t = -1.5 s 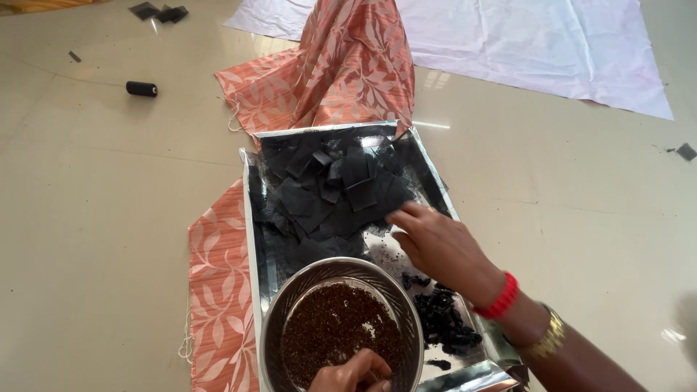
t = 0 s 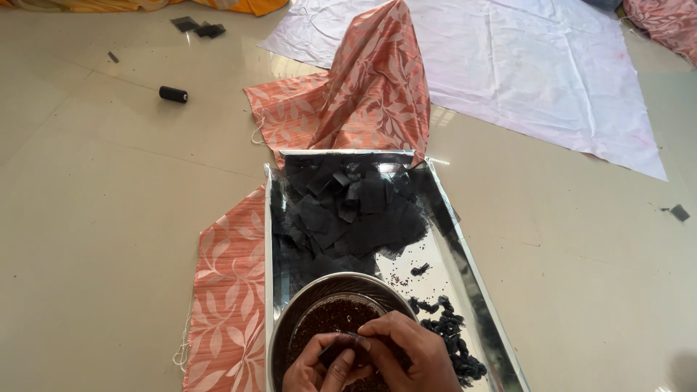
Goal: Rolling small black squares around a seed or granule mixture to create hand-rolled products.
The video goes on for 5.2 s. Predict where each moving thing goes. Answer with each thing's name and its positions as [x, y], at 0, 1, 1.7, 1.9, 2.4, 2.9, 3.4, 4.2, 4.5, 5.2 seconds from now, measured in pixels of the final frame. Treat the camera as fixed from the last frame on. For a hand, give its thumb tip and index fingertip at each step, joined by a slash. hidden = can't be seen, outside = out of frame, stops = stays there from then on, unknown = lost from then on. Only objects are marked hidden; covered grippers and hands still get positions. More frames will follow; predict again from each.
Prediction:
small black square wrapper: [351, 344] [329, 347] [328, 342] [330, 343] [355, 342] [362, 350] [363, 352] [359, 347] stops
left hand: [349, 351]/[349, 334] [328, 344]/[333, 328] [329, 337]/[334, 324] [332, 339]/[336, 327] [338, 340]/[346, 326] [357, 347]/[366, 333] [358, 347]/[370, 335] [355, 343]/[367, 329] [354, 336]/[365, 325] [353, 342]/[365, 330]
right hand: [369, 342]/[367, 332] [367, 384]/[363, 366] outside outside [387, 385]/[377, 374] [382, 346]/[372, 338] [388, 352]/[371, 339] [389, 363]/[374, 353] [393, 382]/[373, 367] [386, 353]/[379, 341]

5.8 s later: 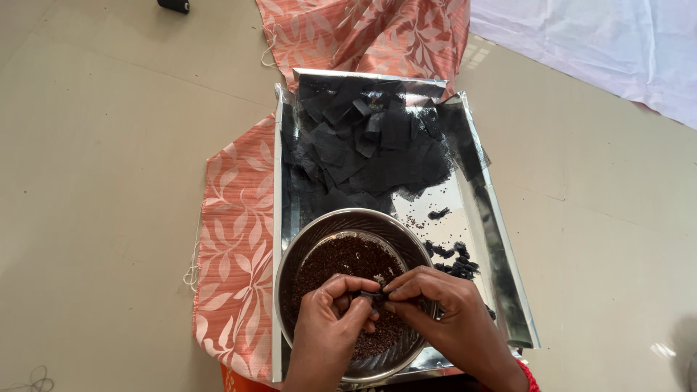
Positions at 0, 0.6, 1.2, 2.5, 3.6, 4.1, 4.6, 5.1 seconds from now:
small black square wrapper: [376, 296] [382, 300] [401, 300] [387, 308] [393, 307] [392, 315] [405, 312] [414, 326]
left hand: [367, 299]/[379, 291] [374, 299]/[372, 286] [384, 300]/[389, 291] [371, 307]/[376, 300] [385, 316]/[387, 307] [385, 315]/[389, 309] [397, 325]/[396, 316] [404, 334]/[408, 328]
right hand: [392, 309]/[394, 300] [386, 308]/[375, 284] [403, 304]/[394, 293] [385, 321]/[378, 299] [398, 316]/[396, 313] [408, 330]/[392, 306] [416, 315]/[405, 299] [416, 327]/[432, 350]

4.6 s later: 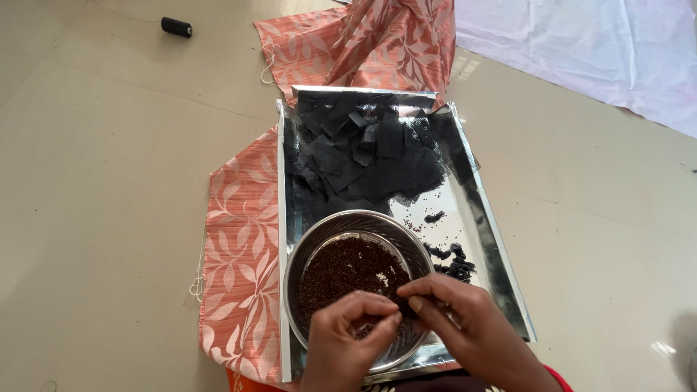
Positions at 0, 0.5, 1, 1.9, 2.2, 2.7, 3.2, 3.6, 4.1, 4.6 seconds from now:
shiny foil tray: [392, 226] [392, 226] [392, 226] [392, 226] [392, 226] [392, 226] [392, 226] [392, 226] [392, 226] [384, 209]
steel bowl of brown seeds: [359, 292] [359, 292] [359, 292] [359, 292] [359, 292] [359, 292] [359, 292] [359, 292] [328, 281] [326, 288]
small black square wrapper: [404, 306] [413, 318] [385, 302] [386, 311] hidden hidden hidden hidden hidden hidden
left hand: [397, 319]/[396, 310] [404, 326]/[408, 320] [383, 311]/[379, 302] [384, 318]/[374, 306] [388, 330]/[384, 324] [357, 331]/[351, 310] [376, 356]/[370, 350] [328, 277]/[329, 258] [269, 263]/[262, 231] [270, 266]/[264, 245]
right hand: [415, 308]/[404, 294] [414, 318]/[431, 341] [401, 346]/[385, 295] [391, 379]/[388, 304] [403, 322]/[405, 336] [398, 344]/[392, 299] [411, 338]/[420, 367] [447, 308]/[452, 285] [432, 305]/[435, 280] [464, 311]/[455, 274]

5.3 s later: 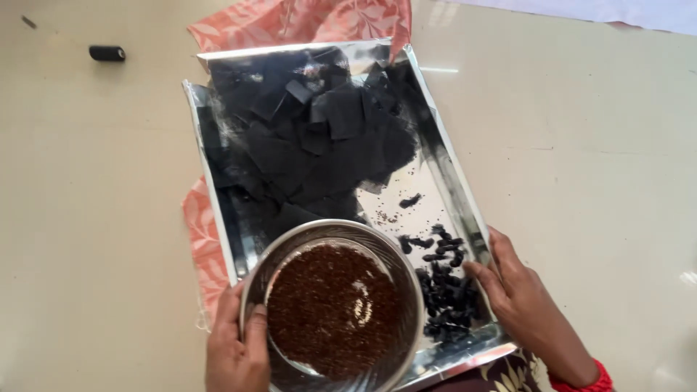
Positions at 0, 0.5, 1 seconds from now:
shiny foil tray: [343, 212] [354, 205] [360, 208]
steel bowl of brown seeds: [331, 310] [340, 304] [348, 303]
left hand: [260, 306]/[256, 272] [266, 295]/[270, 262] [274, 298]/[275, 267]
right hand: [472, 260]/[480, 222] [470, 266]/[483, 247] [471, 266]/[485, 254]

